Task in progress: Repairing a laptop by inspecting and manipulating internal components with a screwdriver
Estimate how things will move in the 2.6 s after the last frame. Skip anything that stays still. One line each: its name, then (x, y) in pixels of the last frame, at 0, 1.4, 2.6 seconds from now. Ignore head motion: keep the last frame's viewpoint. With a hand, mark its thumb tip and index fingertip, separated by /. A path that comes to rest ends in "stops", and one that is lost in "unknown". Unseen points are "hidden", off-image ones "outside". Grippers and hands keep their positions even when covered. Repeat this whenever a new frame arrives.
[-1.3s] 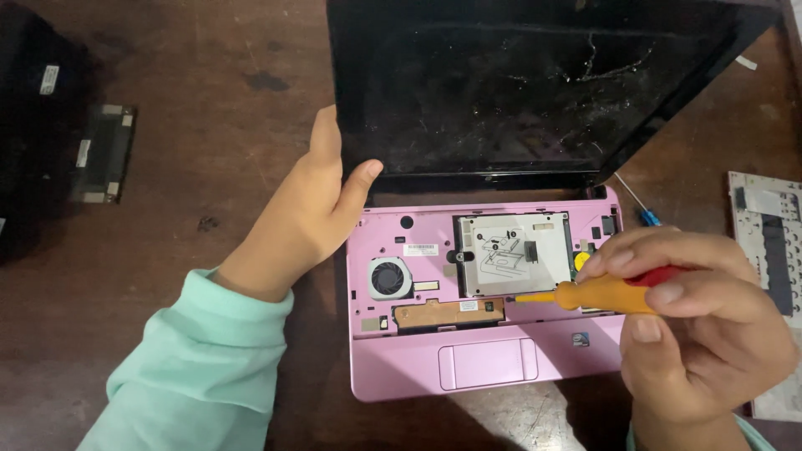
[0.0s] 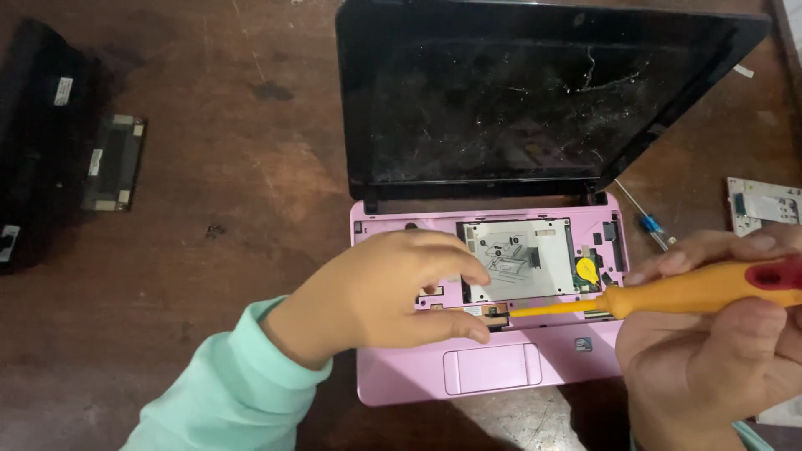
yellow screwdriver with red cap: (670, 296) (722, 273) (715, 307)
left hand: (485, 339)/(486, 290) (230, 235)/(211, 199) (353, 189)/(344, 152)
right hand: (756, 310)/(765, 252) outside/(797, 248) (714, 313)/(786, 292)

